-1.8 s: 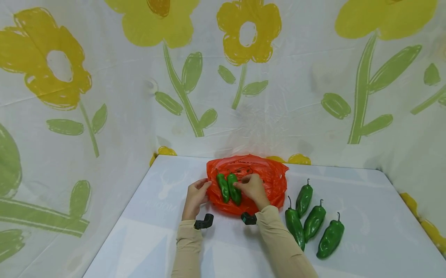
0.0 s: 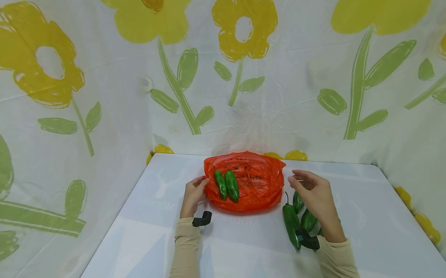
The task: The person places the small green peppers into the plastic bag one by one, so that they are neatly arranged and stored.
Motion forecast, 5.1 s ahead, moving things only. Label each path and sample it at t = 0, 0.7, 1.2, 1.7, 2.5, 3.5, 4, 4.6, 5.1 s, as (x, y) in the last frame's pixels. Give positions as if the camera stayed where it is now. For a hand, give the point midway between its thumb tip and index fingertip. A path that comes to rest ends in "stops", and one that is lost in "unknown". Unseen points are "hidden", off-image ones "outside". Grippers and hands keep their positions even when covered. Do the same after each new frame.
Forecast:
wrinkled green pepper: (330, 232) (330, 232) (330, 232) (330, 232) (330, 233) (333, 228) (339, 218) (341, 212) (340, 208)
right hand: (290, 175) (328, 181) (351, 195) (347, 204) (339, 217) (338, 216) (348, 208) (352, 204) (350, 201)

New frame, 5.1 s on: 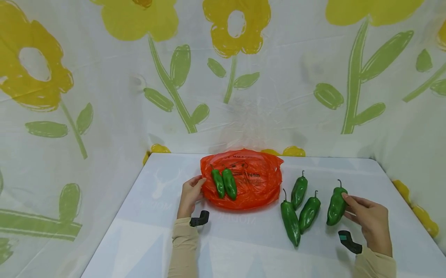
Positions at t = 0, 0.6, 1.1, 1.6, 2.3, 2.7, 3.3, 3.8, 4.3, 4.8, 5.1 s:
wrinkled green pepper: (337, 206) (328, 202) (316, 193) (299, 186) (288, 181) (279, 177) (268, 174) (259, 173) (252, 174) (247, 176) (244, 177)
right hand: (348, 197) (338, 192) (322, 182) (304, 172) (291, 166) (282, 163) (269, 160) (260, 161) (251, 160) (246, 164) (243, 166)

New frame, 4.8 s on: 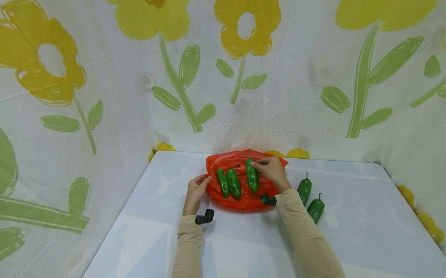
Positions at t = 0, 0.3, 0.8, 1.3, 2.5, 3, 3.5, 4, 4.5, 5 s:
wrinkled green pepper: (252, 176) (248, 178) (245, 180) (244, 182) (242, 185) stops
right hand: (251, 164) (248, 166) (245, 169) (243, 171) (240, 175) (239, 175) (239, 176) (240, 176) (246, 171) (256, 167)

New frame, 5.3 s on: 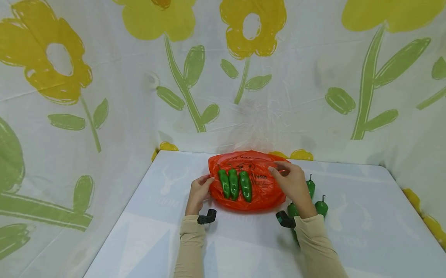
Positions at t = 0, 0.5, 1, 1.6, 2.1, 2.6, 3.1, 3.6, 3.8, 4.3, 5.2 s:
right hand: (271, 167) (290, 167) (299, 169) (318, 175) (331, 183) (335, 192) (336, 196) (329, 203) (327, 206) (324, 212) (326, 212)

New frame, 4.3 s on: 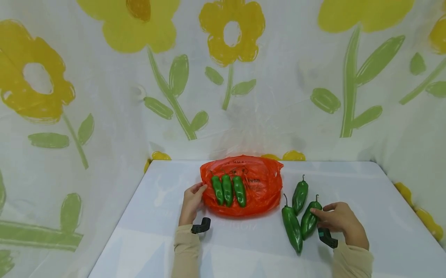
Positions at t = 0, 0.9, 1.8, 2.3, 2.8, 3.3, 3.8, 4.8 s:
smooth green pepper: (310, 219) (313, 219) (317, 212) (316, 211) (317, 207) (317, 202) (315, 198) (301, 191)
right hand: (318, 211) (320, 211) (324, 204) (319, 206) (321, 204) (322, 199) (319, 195) (306, 187)

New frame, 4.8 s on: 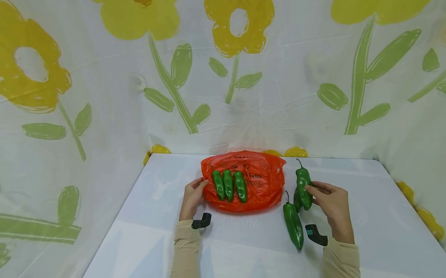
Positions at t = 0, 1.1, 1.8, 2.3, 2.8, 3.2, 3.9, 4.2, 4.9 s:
smooth green pepper: (304, 188) (280, 179) (265, 177) (259, 180) (256, 182) (254, 184) (251, 186) stops
right hand: (309, 185) (283, 173) (267, 174) (262, 176) (258, 178) (256, 180) (252, 183) stops

